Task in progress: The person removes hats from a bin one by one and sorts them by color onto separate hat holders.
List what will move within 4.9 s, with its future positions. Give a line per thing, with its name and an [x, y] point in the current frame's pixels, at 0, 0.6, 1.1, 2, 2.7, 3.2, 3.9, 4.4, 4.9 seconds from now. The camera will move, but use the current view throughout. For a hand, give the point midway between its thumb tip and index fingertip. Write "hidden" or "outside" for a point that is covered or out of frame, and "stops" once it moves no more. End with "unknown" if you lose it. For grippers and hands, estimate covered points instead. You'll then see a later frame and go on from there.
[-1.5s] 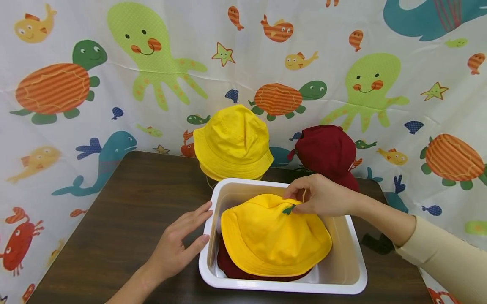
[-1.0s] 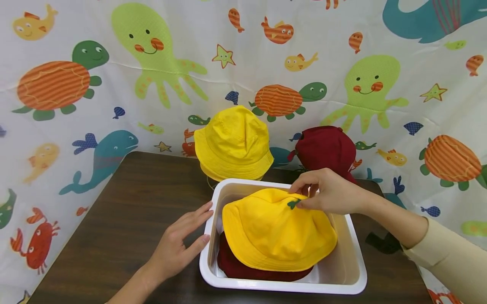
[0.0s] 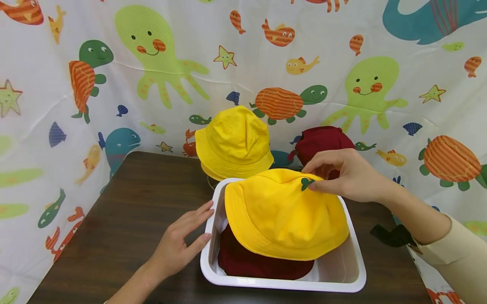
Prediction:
yellow bucket hat with green sprout: [286, 214] [287, 193] [285, 167] [288, 130] [276, 102] [259, 104] [245, 120] [239, 130] [236, 137]
right hand: [290, 181] [296, 157] [296, 126] [291, 83] [287, 56] [266, 62] [243, 81] [232, 95] [230, 103]

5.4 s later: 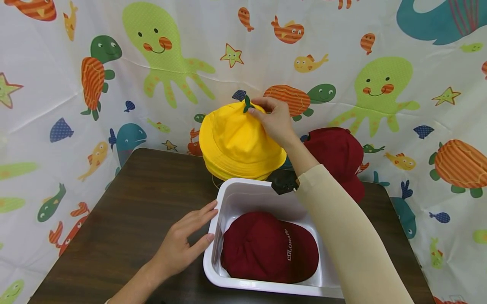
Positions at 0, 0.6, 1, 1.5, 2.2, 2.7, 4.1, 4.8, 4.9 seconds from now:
right hand: [235, 107] [249, 97] [255, 98] [259, 113] [266, 138] [261, 159] [243, 208] [238, 233] [238, 235]

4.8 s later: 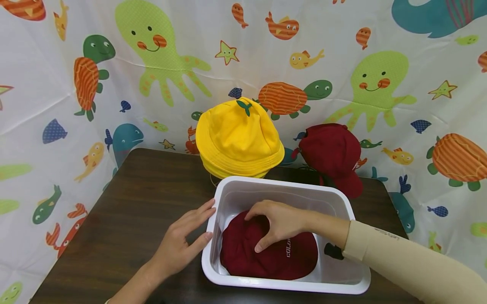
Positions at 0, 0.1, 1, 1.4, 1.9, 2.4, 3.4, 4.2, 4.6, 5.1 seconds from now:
maroon baseball cap with white lettering: [268, 245] [268, 245] [270, 247] [272, 249] [274, 250] [273, 248] [263, 241] [262, 231] [261, 224] [273, 212]
right hand: [236, 232] [236, 234] [238, 241] [239, 243] [240, 242] [242, 239] [251, 227] [263, 213] [269, 202] [284, 193]

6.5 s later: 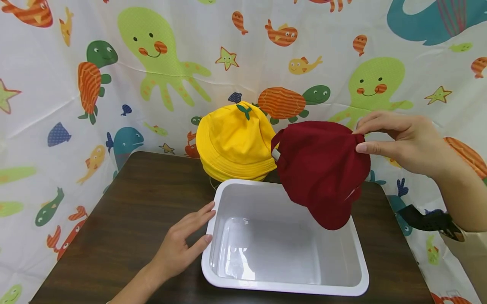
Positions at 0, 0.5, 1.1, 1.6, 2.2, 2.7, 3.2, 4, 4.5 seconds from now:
maroon baseball cap with white lettering: [323, 168] [343, 151] [354, 140] [353, 140] [347, 146] [340, 152] [336, 155] stops
right hand: [340, 144] [359, 121] [371, 107] [364, 107] [352, 113] [342, 120] [336, 126] [331, 134] [335, 132]

